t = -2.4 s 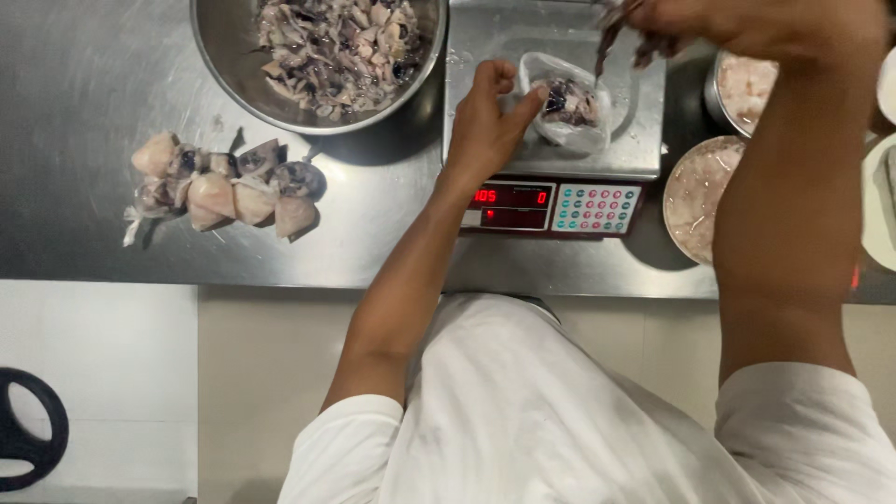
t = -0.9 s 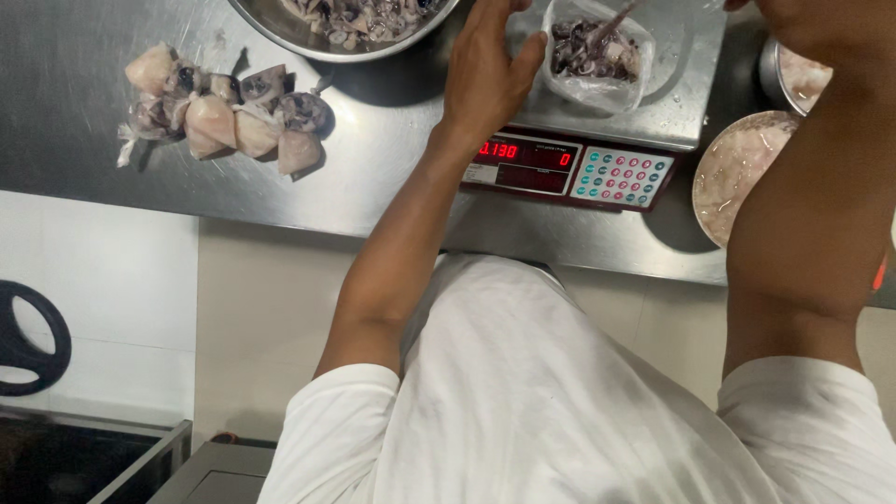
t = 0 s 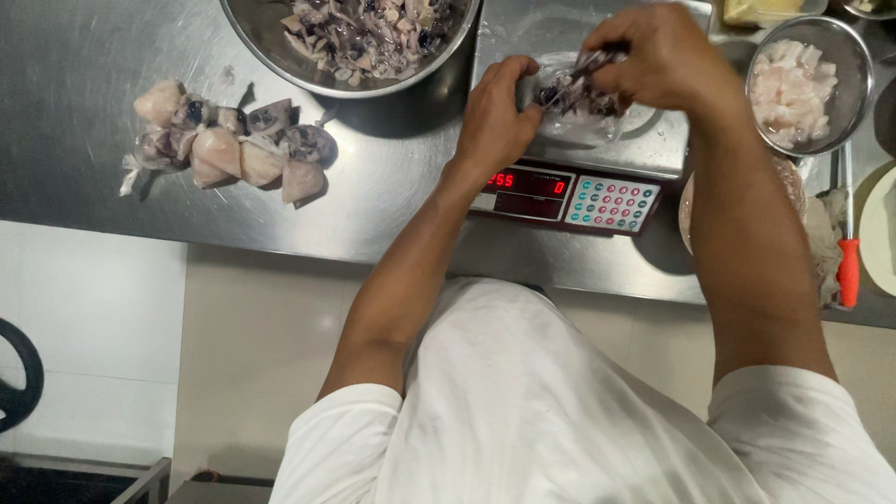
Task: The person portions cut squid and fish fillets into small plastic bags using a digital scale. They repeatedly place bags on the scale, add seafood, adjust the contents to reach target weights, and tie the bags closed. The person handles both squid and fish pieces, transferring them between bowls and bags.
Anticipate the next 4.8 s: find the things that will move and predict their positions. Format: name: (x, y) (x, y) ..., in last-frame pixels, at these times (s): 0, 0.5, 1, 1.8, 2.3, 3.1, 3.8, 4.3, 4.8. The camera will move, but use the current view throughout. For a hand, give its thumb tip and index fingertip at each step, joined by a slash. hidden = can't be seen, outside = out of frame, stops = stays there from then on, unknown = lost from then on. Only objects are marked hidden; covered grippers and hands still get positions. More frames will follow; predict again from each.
clear plastic bag of squid: (577, 101) (558, 86) (558, 86) (564, 94) (565, 91) (576, 95) (563, 102) stops
handful of squid pieces: (598, 62) hidden hidden hidden hidden (622, 58) hidden hidden hidden
left hand: (534, 107)/(531, 65) (462, 77)/(447, 48) (513, 89)/(504, 63) (549, 114)/(543, 73) (548, 112)/(541, 70) (545, 110)/(539, 70) (513, 91)/(488, 50) (477, 94)/(455, 68) (526, 93)/(505, 62)

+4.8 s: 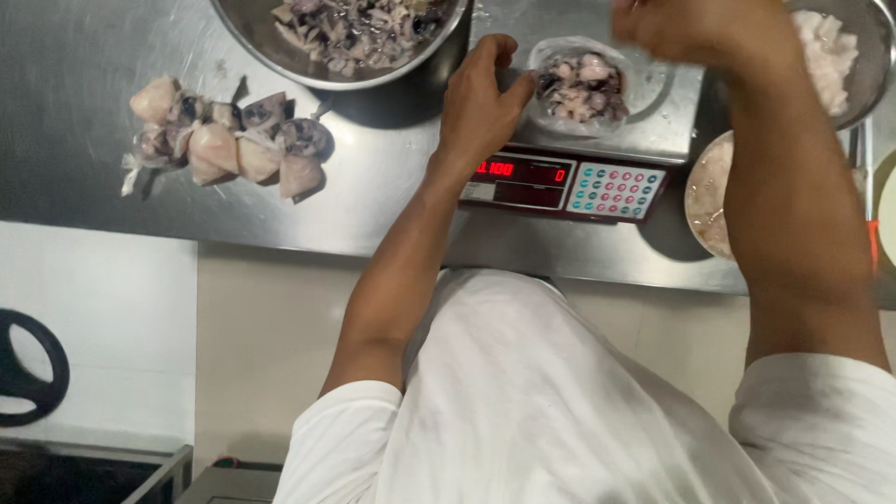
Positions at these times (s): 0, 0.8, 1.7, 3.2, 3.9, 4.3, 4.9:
clear plastic bag of squid: (580, 87) (627, 34) (644, 64) (634, 105) (632, 131) (621, 147) (609, 133)
left hand: (536, 70)/(514, 38) outside (615, 6)/outside (629, 152)/(598, 171) (599, 182)/(577, 177) (574, 187)/(542, 184) (586, 180)/(557, 190)
right hand: (616, 35)/(609, 5) (701, 11)/(697, 9) (650, 27)/(651, 23) (774, 92)/(790, 75) (852, 106)/(843, 55) (812, 131)/(816, 116) (809, 96)/(836, 36)

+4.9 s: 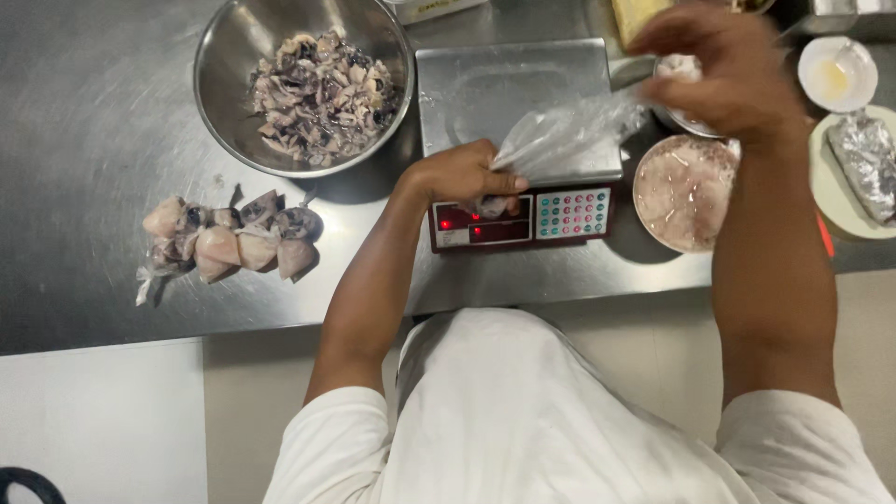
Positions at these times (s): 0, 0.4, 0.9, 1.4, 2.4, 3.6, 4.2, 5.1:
clear plastic bag of squid: (532, 147) (532, 130) (531, 166) (531, 118) (545, 135) (531, 138) (524, 124) (527, 162)
left hand: (528, 188)/(510, 205) (531, 156)/(515, 179) (542, 183)/(524, 191) (520, 83)/(546, 105) (546, 92)/(581, 109) (539, 109)/(576, 123) (528, 131)/(537, 158) (519, 167)/(506, 105)
right hand: (653, 86)/(650, 46) (618, 72)/(619, 43) (542, 115)/(558, 116) (529, 166)/(551, 112) (580, 142)/(554, 135) (597, 115)/(574, 127) (670, 92)/(662, 95) (512, 214)/(515, 120)

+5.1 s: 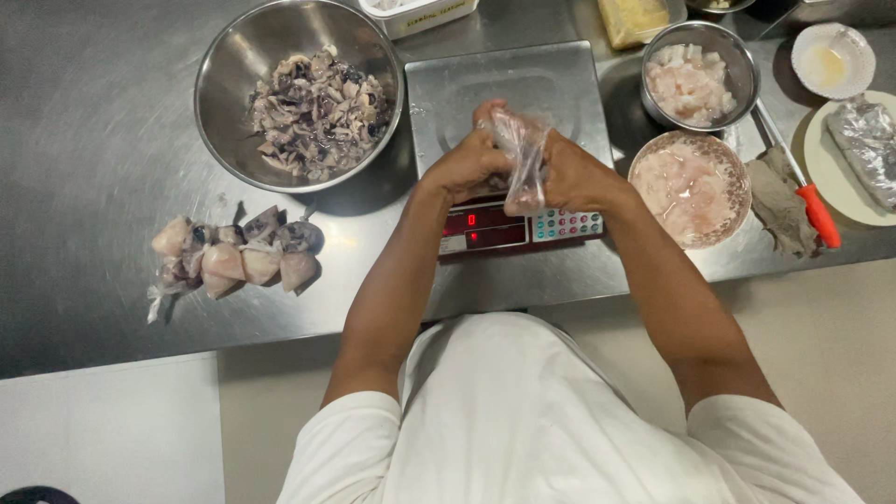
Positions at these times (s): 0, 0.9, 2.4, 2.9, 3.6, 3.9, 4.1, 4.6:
clear plastic bag of squid: (522, 161) (556, 171) (530, 112) (535, 81) (541, 115) (563, 112) (563, 103) (554, 103)
left hand: (515, 166)/(500, 105) (534, 142)/(505, 145) (488, 64)/(483, 60) (491, 77)/(507, 67) (497, 113)/(502, 94) (483, 55)/(495, 62) (561, 117)/(483, 38) (547, 115)/(556, 82)
right hand: (508, 213)/(508, 119) (566, 168)/(536, 151) (561, 96)/(560, 85) (590, 97)/(568, 41) (540, 122)/(551, 86) (590, 114)/(597, 93) (577, 108)/(581, 84) (546, 131)/(565, 91)

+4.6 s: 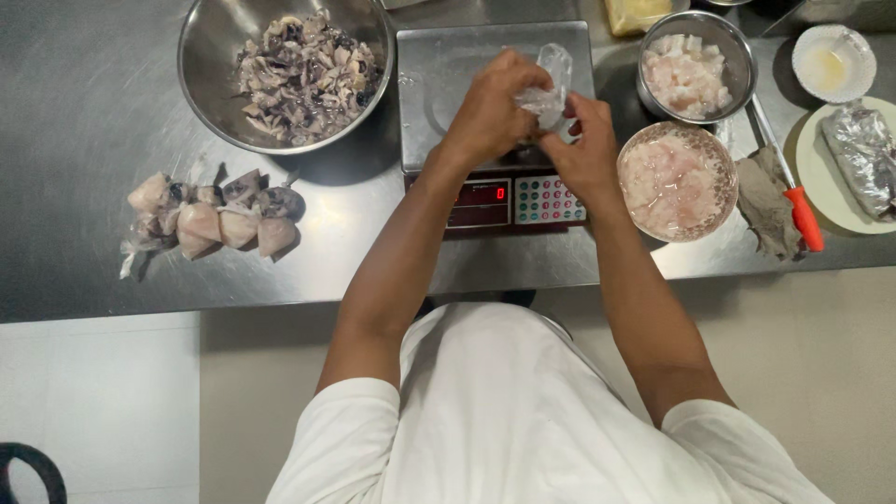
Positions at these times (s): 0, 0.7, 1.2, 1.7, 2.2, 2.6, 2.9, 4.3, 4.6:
clear plastic bag of squid: (547, 101) (550, 109) (520, 123) (516, 134) (486, 153) (520, 137) (533, 102) (548, 160) (548, 153)
left hand: (540, 112)/(550, 79) (545, 123)/(542, 138) (515, 125)/(515, 149) (515, 136)/(511, 155) (491, 155)/(482, 172) (515, 135)/(511, 132) (523, 93)/(524, 80) (537, 145)/(551, 122) (541, 126)/(551, 122)
right hand: (538, 129)/(559, 90) (537, 94)/(550, 80) (696, 51)/(714, 36) (691, 81)/(707, 54) (722, 66)/(742, 54) (532, 133)/(522, 116) (551, 136)/(544, 146) (560, 128)/(568, 124) (561, 115)/(565, 115)

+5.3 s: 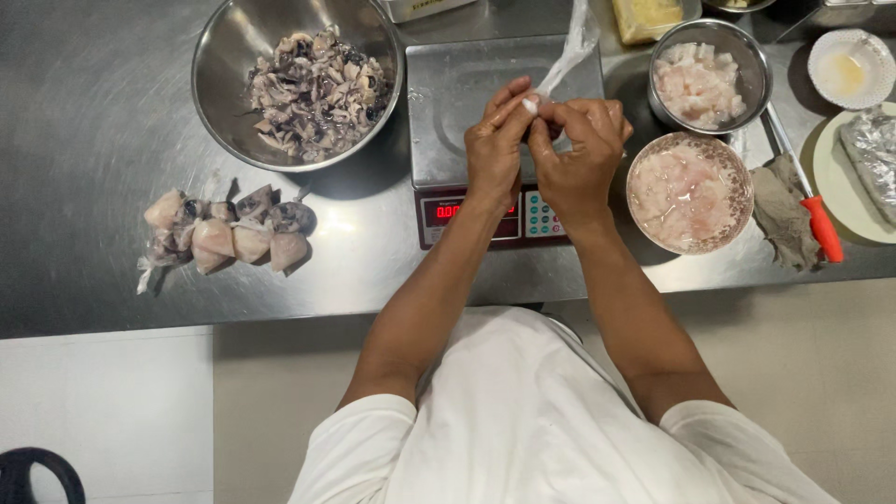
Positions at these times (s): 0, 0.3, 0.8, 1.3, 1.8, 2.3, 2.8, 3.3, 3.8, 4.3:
clear plastic bag of squid: (535, 115) (544, 119) (546, 149) (544, 135) (530, 134) (525, 149) (531, 144) (540, 148) (550, 145) (557, 136)
left hand: (529, 105)/(539, 94) (538, 114)/(545, 102) (544, 140)/(555, 132) (546, 131)/(552, 130) (533, 141)/(531, 138) (522, 138)/(530, 142) (521, 122)/(531, 127) (529, 119)/(530, 123) (547, 135)/(556, 137) (552, 124)/(565, 135)
right hand: (534, 121)/(540, 110) (548, 117)/(556, 116) (560, 130)/(553, 127) (553, 127)/(551, 117) (544, 132)/(546, 126) (530, 149)/(534, 146) (535, 134)/(536, 130) (559, 108)/(552, 103) (547, 97)/(547, 87) (590, 45)/(591, 46)

